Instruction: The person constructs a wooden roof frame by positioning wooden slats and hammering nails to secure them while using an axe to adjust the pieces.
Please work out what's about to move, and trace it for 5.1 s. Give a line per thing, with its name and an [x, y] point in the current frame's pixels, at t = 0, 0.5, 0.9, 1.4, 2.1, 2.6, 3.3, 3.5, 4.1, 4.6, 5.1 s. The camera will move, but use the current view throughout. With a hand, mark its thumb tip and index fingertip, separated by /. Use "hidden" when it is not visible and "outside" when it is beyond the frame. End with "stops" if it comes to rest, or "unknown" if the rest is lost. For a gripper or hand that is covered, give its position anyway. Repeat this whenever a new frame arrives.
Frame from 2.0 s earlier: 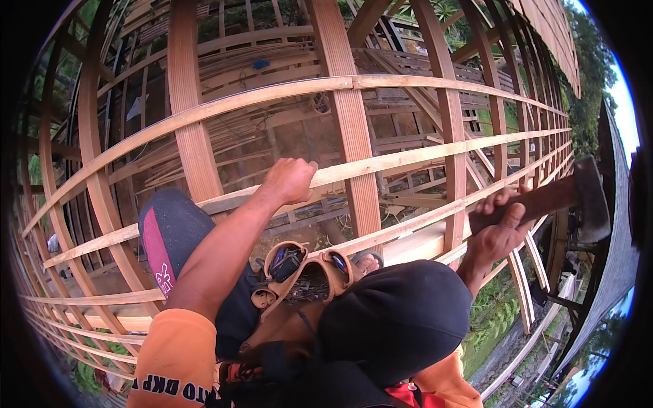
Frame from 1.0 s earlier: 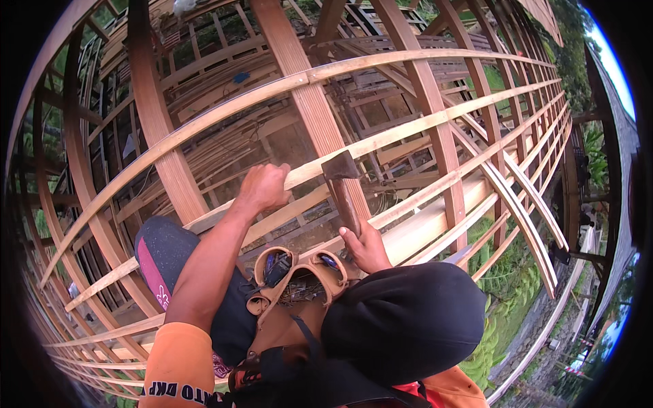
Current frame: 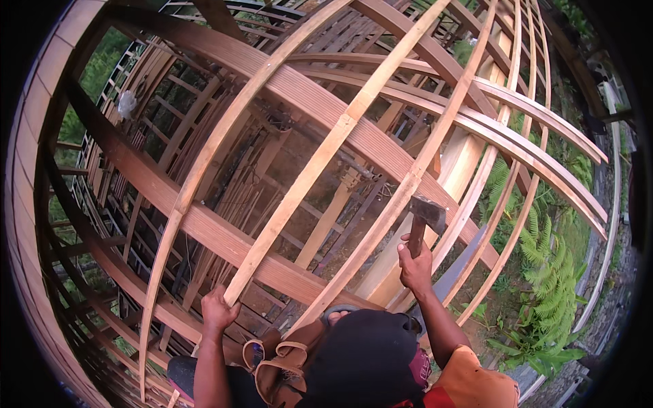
small axe with wooden handle: [420, 228] [384, 218] [340, 243] [273, 279] [212, 289] [181, 302] [175, 297] [176, 304] [179, 303] [171, 301] [176, 369]
bundle of wooden slats: [464, 117] [464, 117] [464, 117] [464, 117] [464, 117] [474, 130] [467, 153] [487, 176] [550, 238] [592, 327] hidden
long pale wooden batten: [243, 275] [254, 273] [254, 273] [228, 300] [251, 276] stops
left hand: [236, 304]/[226, 297] [254, 291]/[240, 280] [259, 288]/[242, 279] [269, 317]/[255, 281] [207, 287]/[219, 282] [167, 293]/[180, 298] [172, 302]/[179, 295] [170, 307]/[178, 298] [172, 313]/[182, 289] [164, 310]/[174, 288] [200, 383]/[194, 364]
right hand: [401, 246]/[403, 241] [369, 238]/[373, 218] [332, 271]/[335, 251] [282, 307]/[285, 290] [535, 201]/[532, 206] [560, 184]/[551, 172] [559, 216]/[556, 201] [579, 244]/[575, 228] [607, 300]/[608, 282] unknown

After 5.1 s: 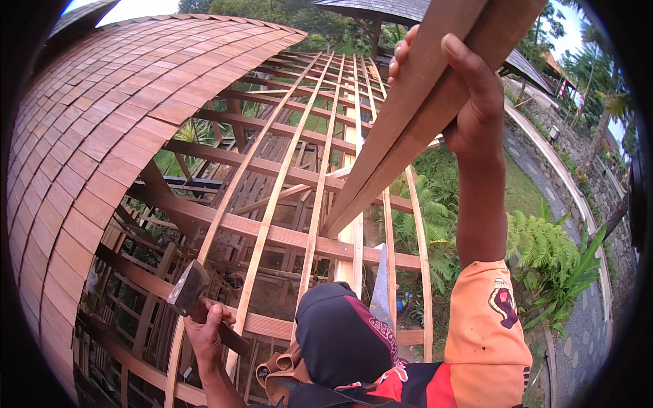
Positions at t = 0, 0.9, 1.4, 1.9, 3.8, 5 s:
small axe with wooden handle: [204, 309] [231, 148] hidden hidden outside [163, 335]
bundle of wooden slats: [418, 112] [180, 87] [114, 219] [50, 318] outside [285, 333]
left hand: [217, 305]/[213, 311] [302, 132]/[257, 91] unknown

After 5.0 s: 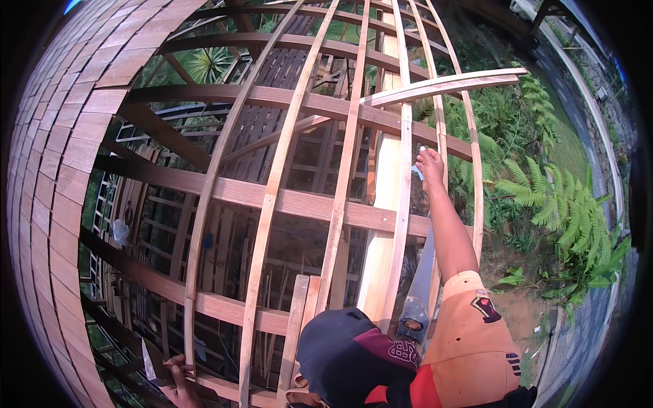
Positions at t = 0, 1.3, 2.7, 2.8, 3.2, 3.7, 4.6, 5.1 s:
small axe with wooden handle: [166, 371] [364, 203] [363, 185] [351, 181] [223, 256] hidden hidden hidden
bundle of wooden slats: [383, 99] [401, 101] [491, 127] [503, 133] [607, 135] hidden outside outside
left hand: [174, 367]/[175, 356] [367, 210]/[358, 206] [362, 197]/[356, 188] [353, 195]/[346, 181] [253, 246]/[250, 245] unknown
right hand: [420, 149]/[424, 149] [483, 85]/[479, 91] [610, 177]/[594, 146] [608, 188]/[592, 153] unknown

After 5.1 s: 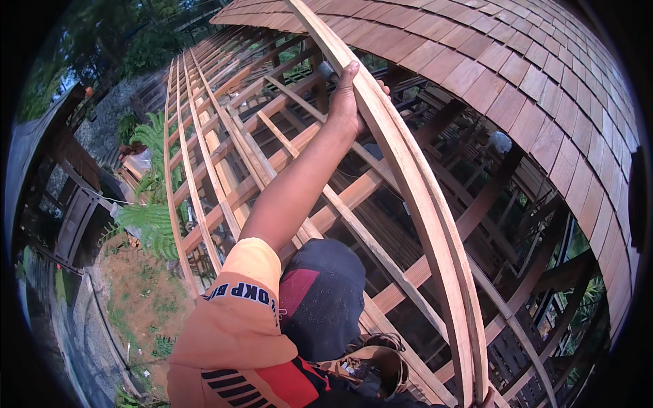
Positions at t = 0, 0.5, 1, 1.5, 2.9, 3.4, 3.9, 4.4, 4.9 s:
small axe with wooden handle: [329, 73] [265, 163] [265, 157] [448, 305] hidden [406, 404] [441, 319] [418, 341] [417, 322]
bundle of wooden slats: [408, 178] [324, 233] [351, 295] stops
small metal nail: hidden hidden hidden hidden hidden hidden [389, 247] [410, 285] [409, 283]
left hand: [351, 63]/[376, 81] [277, 151]/[278, 161] [270, 136]/[271, 145] [460, 307]/[457, 312] [307, 342]/[305, 341] [333, 319]/[332, 327] [395, 235]/[395, 232] [411, 284]/[411, 283] [406, 282]/[407, 281]
right hand: [461, 406]/[485, 390] [412, 376]/[432, 362] [400, 349]/[415, 326] [410, 328]/[423, 310] outside [386, 399]/[387, 404] [429, 325]/[439, 329] [400, 348]/[416, 343] [402, 338]/[422, 323]

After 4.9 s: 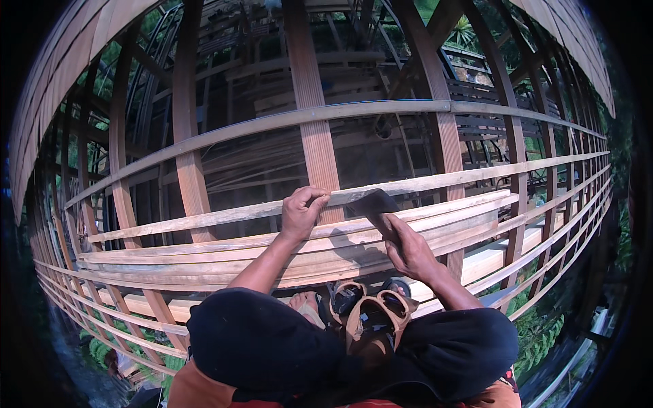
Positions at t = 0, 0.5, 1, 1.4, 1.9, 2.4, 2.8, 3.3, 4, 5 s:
small axe with wooden handle: [382, 218] [365, 210] [367, 220] [374, 209] [391, 163] [385, 161] [386, 163] [404, 174] [377, 248] [373, 286]
small metal nail: [330, 195] [329, 198] [325, 202] [323, 200] hidden hidden hidden hidden hidden [306, 199]
left hand: [326, 198]/[325, 196] [332, 205]/[333, 199] [332, 205]/[332, 200] [331, 207]/[328, 198] [273, 256]/[257, 248] [156, 315]/[141, 305] [159, 255]/[146, 240] [218, 243]/[215, 187] [218, 233]/[219, 205] [215, 229]/[213, 211]
right hand: [389, 244]/[388, 214] [377, 233]/[373, 206] [371, 239]/[371, 217] [376, 229]/[376, 212] [395, 178]/[393, 166] [393, 178]/[391, 166] [394, 180]/[395, 171] [399, 189]/[404, 181] [360, 251]/[365, 253] [329, 269]/[361, 263]

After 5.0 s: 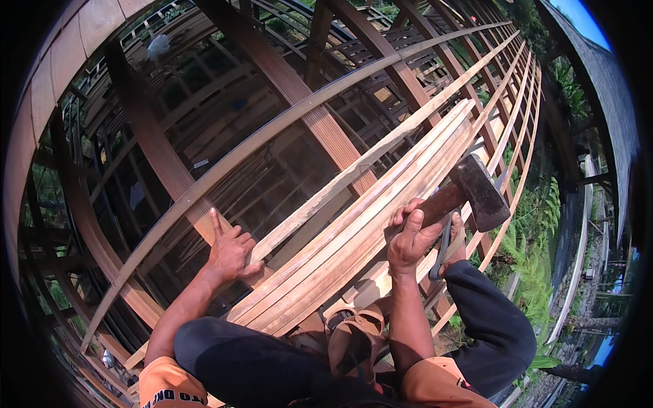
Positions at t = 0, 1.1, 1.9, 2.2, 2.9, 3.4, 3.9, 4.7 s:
small axe with wooden handle: [452, 200] [469, 231] [418, 176] [520, 251] [366, 192] [420, 198] [482, 234] [411, 177]
right hand: [415, 211]/[428, 193] [421, 223]/[443, 205] [396, 203]/[398, 198] [468, 227]/[478, 211] [354, 221]/[355, 223] [399, 218]/[400, 215] [417, 225]/[422, 219] [390, 213]/[388, 219]

